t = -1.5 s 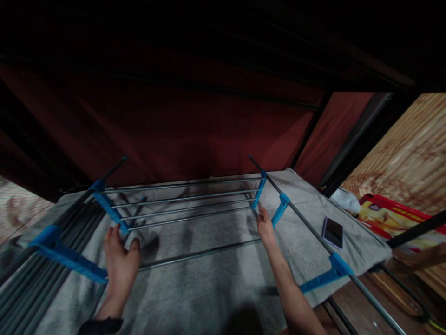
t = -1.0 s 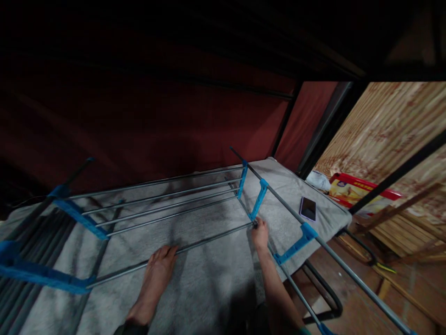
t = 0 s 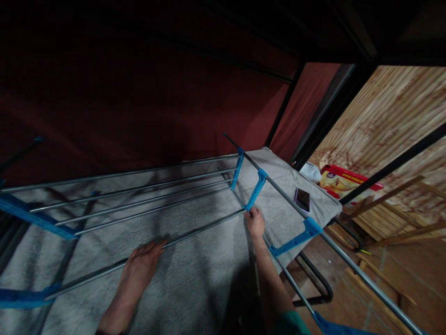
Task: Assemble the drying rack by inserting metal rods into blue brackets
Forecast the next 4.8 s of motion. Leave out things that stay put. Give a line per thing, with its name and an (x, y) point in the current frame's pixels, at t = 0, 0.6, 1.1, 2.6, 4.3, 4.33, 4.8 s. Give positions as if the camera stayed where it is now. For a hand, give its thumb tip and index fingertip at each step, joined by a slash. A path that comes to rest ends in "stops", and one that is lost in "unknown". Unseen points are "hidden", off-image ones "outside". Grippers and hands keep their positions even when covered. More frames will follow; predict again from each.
grey metal rod: (173, 242) (172, 242) (173, 241) (177, 241) (174, 232) stops
left hand: (160, 251)/(167, 243) (160, 250)/(168, 241) (161, 250)/(168, 241) (42, 300)/(33, 312) unknown
right hand: (248, 214)/(248, 209) (248, 214)/(248, 211) (248, 214)/(248, 211) (245, 210)/(246, 211) (243, 206)/(244, 201) (243, 206)/(244, 201) (244, 200)/(249, 186)

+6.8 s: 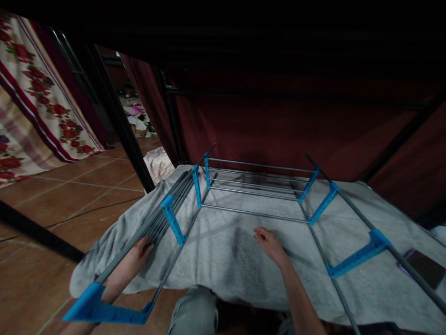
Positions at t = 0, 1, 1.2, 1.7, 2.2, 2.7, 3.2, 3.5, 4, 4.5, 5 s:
grey metal rod: hidden hidden hidden hidden (241, 252) (255, 221) (250, 219) (250, 219) (237, 214) (243, 211) (242, 212)
right hand: (256, 235)/(252, 233) (263, 236)/(258, 233) (264, 235)/(259, 232) (267, 232)/(265, 229) (301, 220)/(301, 221) (299, 224)/(300, 223) (287, 223)/(289, 222) (285, 224)/(287, 222) (286, 216)/(286, 216) (300, 214)/(300, 215) (306, 215)/(307, 218)

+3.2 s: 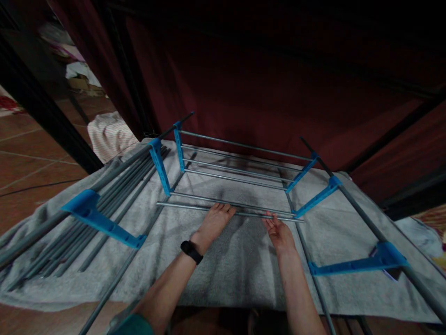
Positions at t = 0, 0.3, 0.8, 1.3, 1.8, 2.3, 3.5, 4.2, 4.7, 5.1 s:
grey metal rod: (231, 212) (232, 212) (216, 207) (224, 203) (222, 205) (224, 203) (247, 206) (239, 199) (217, 186) (174, 172)
left hand: (228, 216)/(235, 213) (226, 216)/(236, 211) (223, 211)/(227, 209) (211, 203)/(213, 202) (206, 205)/(206, 204) (211, 200)/(215, 198) (187, 188)/(179, 182) (197, 182)/(196, 181) (216, 183)/(219, 180) (165, 172)/(176, 155)
right hand: (272, 217)/(275, 217) (271, 217)/(273, 216) (273, 210)/(273, 211) (289, 209)/(288, 209) (295, 210)/(295, 213) (297, 219)/(304, 220) (289, 217)/(290, 216) (284, 215)/(285, 214) (267, 210)/(267, 209) (260, 211)/(258, 211)

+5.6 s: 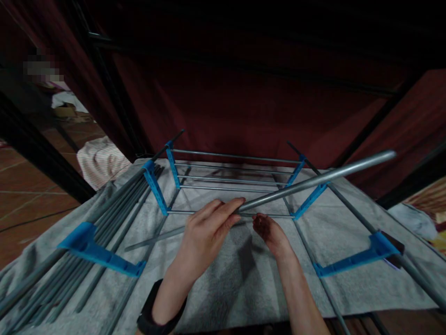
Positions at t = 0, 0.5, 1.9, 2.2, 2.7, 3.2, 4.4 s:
grey metal rod: (233, 209) (203, 225) (217, 222) (218, 223) (219, 223) (219, 222) (244, 219)
left hand: (232, 219)/(242, 200) (232, 222)/(234, 217) (216, 225)/(219, 222) (218, 224)/(221, 222) (215, 226)/(219, 220) (216, 224)/(221, 220) (187, 215)/(178, 210)
right hand: (260, 218)/(259, 216) (269, 217)/(270, 214) (283, 216)/(286, 219) (283, 217)/(286, 218) (286, 219)/(288, 219) (289, 220)/(290, 219) (301, 224)/(302, 224)

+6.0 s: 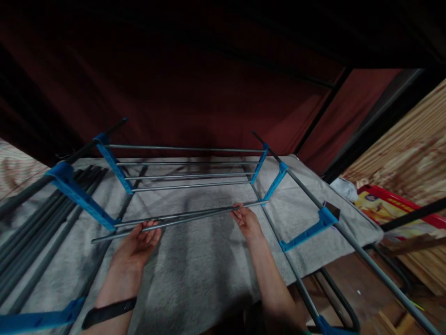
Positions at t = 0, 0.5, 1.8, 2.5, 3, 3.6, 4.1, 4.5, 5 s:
grey metal rod: (178, 221) (173, 223) (160, 200) (184, 202) (184, 219) (176, 229) (177, 228) (181, 226) (186, 226)
right hand: (240, 206)/(241, 206) (234, 208)/(236, 207) (235, 230)/(237, 228) (203, 236)/(204, 238) (237, 208)/(239, 206) (250, 201)/(253, 207) (252, 203)/(253, 205) (256, 204)/(256, 205) (261, 206)/(261, 207)

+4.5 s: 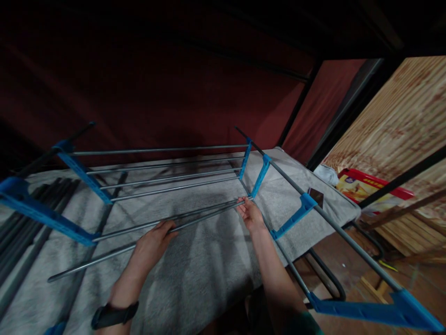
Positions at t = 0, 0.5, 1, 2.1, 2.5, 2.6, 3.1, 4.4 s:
grey metal rod: (169, 231) (174, 230) (176, 229) (204, 216) (201, 217) (197, 218) (190, 218) (164, 227)
left hand: (175, 231)/(175, 230) (170, 234)/(172, 230) (172, 233)/(178, 229) (128, 236)/(125, 232) (118, 236)/(102, 232) (117, 239)/(95, 237) (114, 236)/(111, 236) unknown
right hand: (244, 199)/(245, 200) (250, 200)/(250, 200) (245, 203)/(244, 202) (257, 204)/(257, 202) (256, 204)/(256, 202) (254, 203)/(254, 201) (248, 201)/(248, 200) (238, 200)/(241, 200)

